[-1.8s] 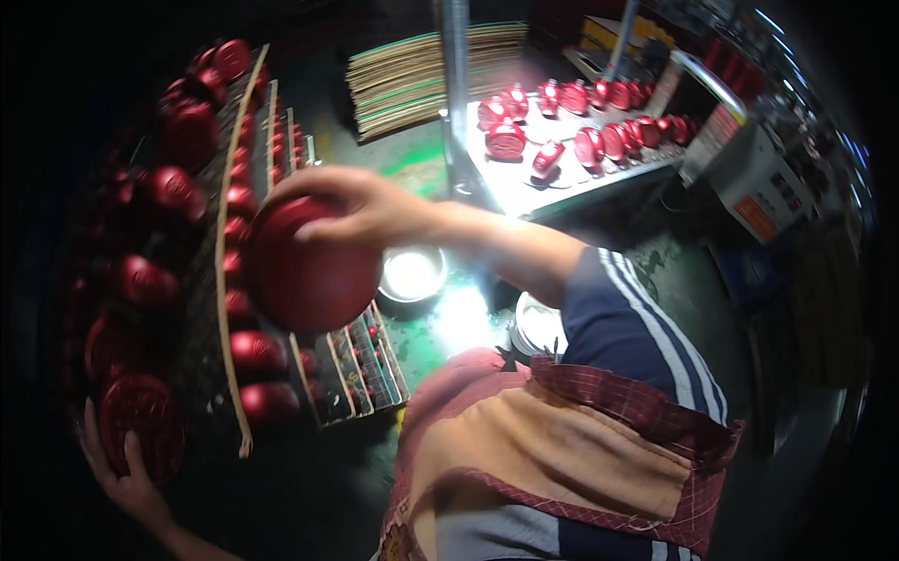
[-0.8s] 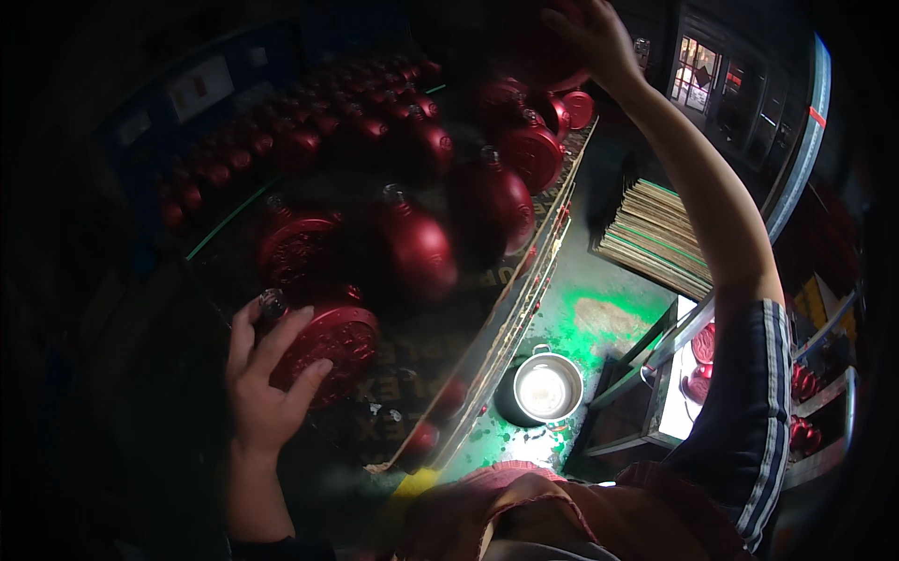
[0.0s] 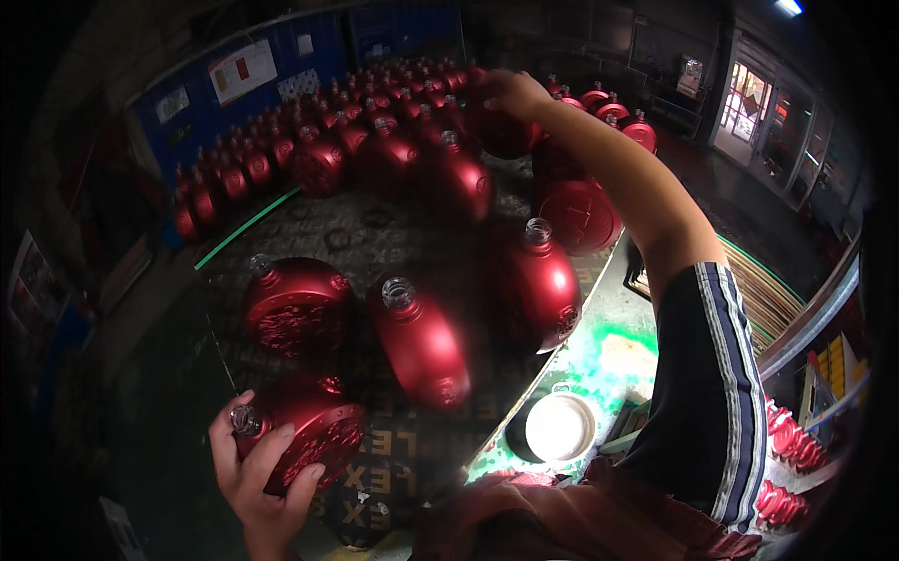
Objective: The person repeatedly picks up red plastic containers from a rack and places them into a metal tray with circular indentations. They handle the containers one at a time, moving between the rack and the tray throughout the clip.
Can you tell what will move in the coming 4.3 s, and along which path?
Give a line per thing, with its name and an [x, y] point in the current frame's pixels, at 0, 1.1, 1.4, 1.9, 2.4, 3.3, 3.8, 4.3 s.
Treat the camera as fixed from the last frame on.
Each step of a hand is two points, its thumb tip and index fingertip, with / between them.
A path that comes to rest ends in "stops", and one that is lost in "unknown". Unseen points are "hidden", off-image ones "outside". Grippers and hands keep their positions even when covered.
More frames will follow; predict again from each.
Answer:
round red bottle: [302, 432] [326, 429] stops
round red bottle: [503, 119] [128, 214] [124, 274] [236, 223] [251, 240] [249, 237] [249, 237] hidden
round red bottle: [317, 165] [317, 165] [317, 165] [317, 165] [317, 165] [329, 163] [267, 145] [176, 536]
round red bottle: [382, 157] [382, 157] [382, 157] [382, 157] [382, 157] [396, 161] [329, 54] hidden
left hand: [318, 470]/[286, 431] [147, 348]/[102, 287] [149, 291]/[107, 211] [231, 233]/[220, 182] [242, 255]/[248, 204] [332, 171]/[345, 135] [269, 146]/[269, 112] outside/[151, 511]
right hand: [487, 106]/[480, 83] [140, 205]/[105, 179] [127, 297]/[96, 272] [246, 125]/[225, 99] [381, 145]/[370, 119] [407, 168]/[392, 131] [371, 41]/outside unknown

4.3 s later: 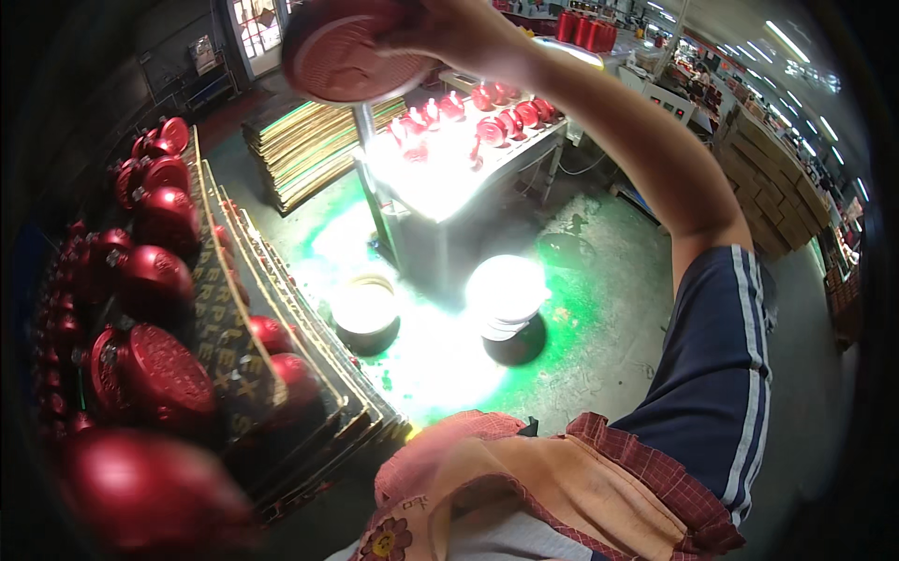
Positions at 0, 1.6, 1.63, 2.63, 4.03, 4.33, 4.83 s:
round red bottle: [148, 491] [463, 212] [462, 215] [426, 251] [495, 211] [473, 147] [443, 90]
round red bottle: [354, 53] [530, 202] [528, 201] [487, 216] [637, 224] [622, 206] [582, 126]
left hand: outside/[115, 483] [451, 205]/[478, 200] [448, 208]/[476, 201] [415, 248]/[435, 234] [488, 198]/[499, 202] [465, 128]/[464, 132] [448, 92]/[441, 83]
right hand: [375, 46]/outside [529, 195]/[518, 201] [528, 193]/[519, 199] [492, 194]/[471, 206] [650, 217]/[633, 214] [634, 199]/[622, 200] [596, 114]/[592, 120]

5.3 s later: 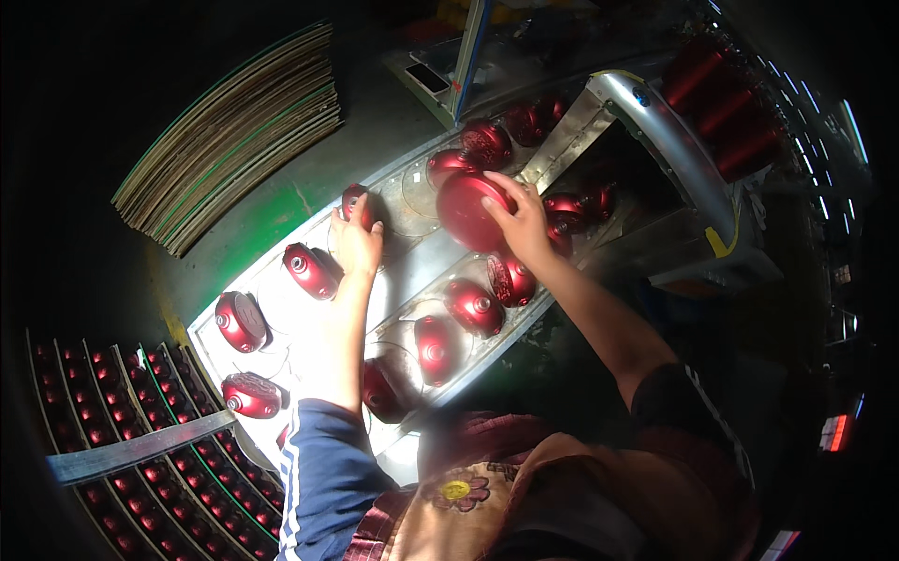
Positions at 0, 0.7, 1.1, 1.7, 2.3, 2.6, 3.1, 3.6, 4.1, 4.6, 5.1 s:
round red bottle: [357, 208] [323, 248] [323, 248] hidden hidden hidden hidden hidden hidden hidden hidden
round red bottle: [475, 210] [374, 221] [374, 221] hidden hidden hidden hidden hidden hidden hidden hidden
left hand: [377, 226]/[362, 194] [426, 369]/[408, 341] [433, 319]/[435, 299] [537, 461]/[534, 455] outside outside outside unknown
right hand: [486, 204]/[489, 175] [451, 235]/[442, 210] [581, 333]/[584, 317] [557, 429]/[550, 416] [476, 533]/[469, 529] outside outside unknown

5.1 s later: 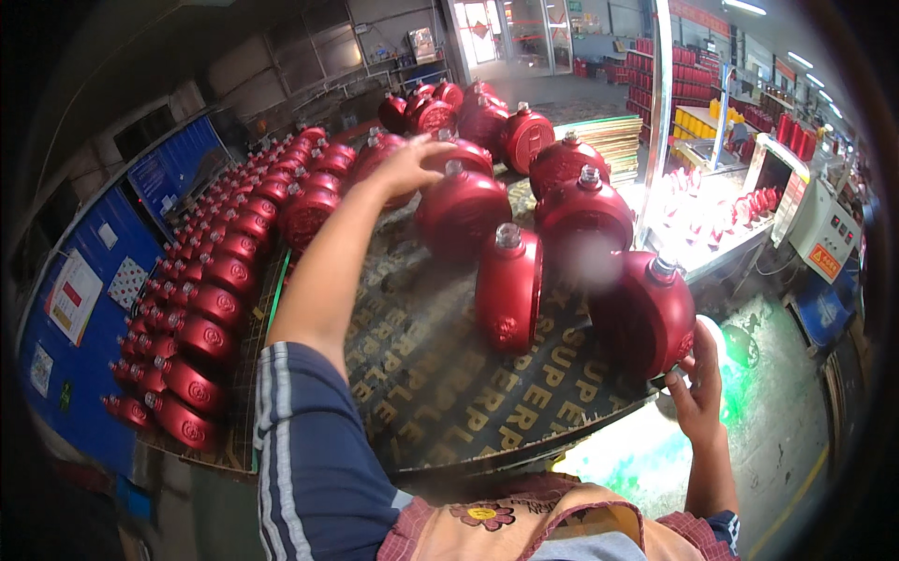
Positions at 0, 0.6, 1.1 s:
round red bottle: [458, 157] [402, 98] [697, 170]
left hand: [438, 178]/[452, 146] [396, 103]/[385, 62] [756, 121]/[722, 52]
right hand: [667, 375]/[692, 318] [735, 346]/[771, 295] [777, 176]/[742, 135]

